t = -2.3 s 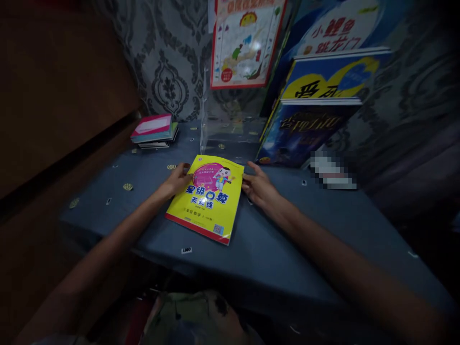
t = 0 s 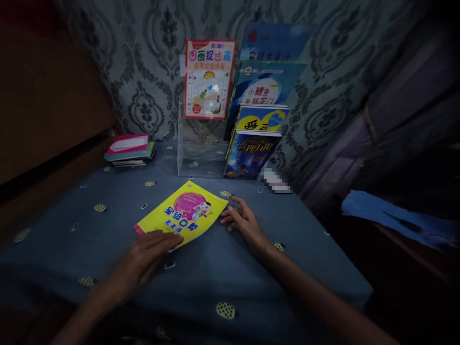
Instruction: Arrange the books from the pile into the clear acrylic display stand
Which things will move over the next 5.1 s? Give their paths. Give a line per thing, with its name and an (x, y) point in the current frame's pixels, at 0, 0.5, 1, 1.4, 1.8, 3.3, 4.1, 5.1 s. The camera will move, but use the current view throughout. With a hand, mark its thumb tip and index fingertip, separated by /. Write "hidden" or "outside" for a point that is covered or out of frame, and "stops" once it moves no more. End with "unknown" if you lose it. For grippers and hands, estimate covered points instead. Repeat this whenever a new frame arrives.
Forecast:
yellow math workbook: (183, 215) (182, 207) (186, 204) (184, 203) (180, 209) (192, 201) stops
left hand: (163, 250)/(183, 239) (185, 235)/(187, 221) (205, 217)/(206, 216) (205, 219)/(206, 217) (168, 197)/(169, 192) (198, 232)/(218, 230) (199, 214)/(209, 206) (180, 186)/(181, 179)
right hand: (225, 206)/(226, 198) (221, 201)/(216, 197) (226, 202)/(217, 196) (223, 202)/(216, 197) (218, 204)/(213, 202) (207, 187)/(207, 181) (209, 206)/(207, 192) (211, 222)/(203, 209)

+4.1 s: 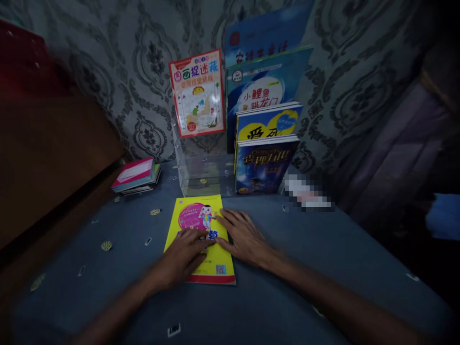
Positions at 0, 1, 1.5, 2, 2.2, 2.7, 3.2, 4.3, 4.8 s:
yellow math workbook: (200, 234) (199, 230) (197, 228) (197, 224) (196, 219) (193, 214) (185, 213) (185, 58) (185, 67)
left hand: (204, 253)/(216, 240) (183, 214)/(186, 204) (179, 207)/(181, 202) (177, 202)/(178, 200) (175, 197)/(175, 194) (165, 195)/(169, 191) (164, 196)/(166, 193) (154, 54)/(155, 59) (156, 63)/(158, 67)
right hand: (217, 238)/(213, 218) (224, 256)/(212, 239) unknown

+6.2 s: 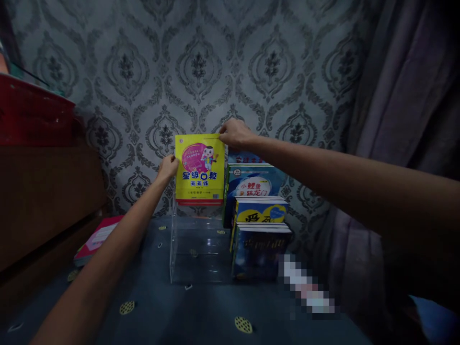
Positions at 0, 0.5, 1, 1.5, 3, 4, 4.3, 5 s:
right hand: (219, 140)/(218, 139) (224, 144)/(221, 140) (229, 148)/(227, 143) (227, 148)/(223, 144) (229, 150)/(221, 150) (225, 150)/(220, 144) (233, 138)/(229, 127) outside

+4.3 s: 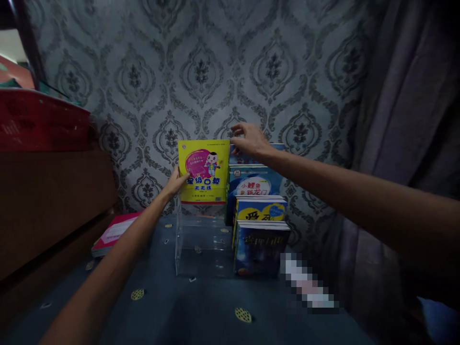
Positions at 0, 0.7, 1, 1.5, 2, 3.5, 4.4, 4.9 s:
pink book: (117, 232) (117, 232) (117, 232) (121, 233) (120, 243) outside outside outside
left hand: (191, 172)/(187, 166) (150, 256)/(156, 246) (142, 249)/(143, 236) (130, 249)/(131, 235) (120, 253)/(128, 247) outside (172, 324)/(177, 301) (177, 303)/(177, 291)
right hand: (233, 141)/(229, 130) (191, 342)/outside outside (184, 343)/outside (185, 344)/outside outside (193, 327)/(183, 324) (184, 318)/(179, 295)

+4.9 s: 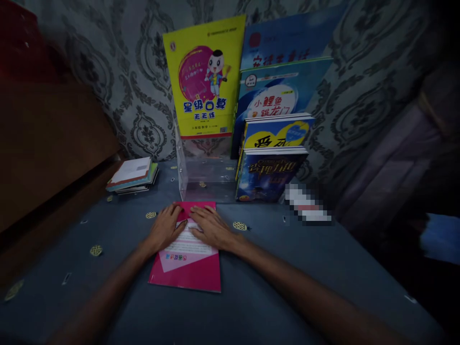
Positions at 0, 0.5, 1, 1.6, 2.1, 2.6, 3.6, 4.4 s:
left hand: (185, 220)/(184, 213) (182, 217)/(182, 209) (168, 213)/(173, 199) (165, 212)/(171, 199) (165, 228)/(173, 208) (165, 232)/(172, 208) (172, 223)/(179, 213) (216, 237)/(211, 239)
right hand: (191, 229)/(186, 215) (207, 223)/(204, 209) (207, 222)/(204, 209) (206, 222)/(203, 209) (206, 222)/(203, 210) (206, 223)/(203, 210) (209, 224)/(207, 211) (238, 214)/(230, 211)

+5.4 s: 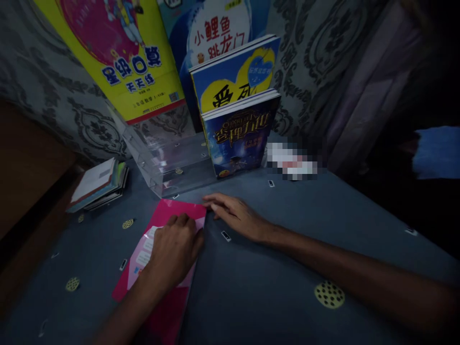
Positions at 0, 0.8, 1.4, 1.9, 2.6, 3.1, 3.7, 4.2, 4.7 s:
pink book: (162, 261) (181, 243) (182, 242) (182, 238) (178, 241) (176, 242) (174, 245) (171, 248) (172, 249)
left hand: (199, 229)/(193, 234) (165, 217)/(164, 207) (166, 217)/(168, 207) (192, 211)/(201, 196) (208, 298)/(216, 260) (204, 294)/(213, 274) (200, 311)/(207, 280) (142, 335)/(157, 307) (133, 282)/(144, 260)
right hand: (212, 205)/(199, 200) (198, 198)/(190, 191) (199, 202)/(190, 194) (201, 198)/(191, 191) (201, 202)/(194, 200) (218, 242)/(201, 241) (229, 292)/(208, 297) (226, 298)/(202, 294) (219, 300)/(200, 293)

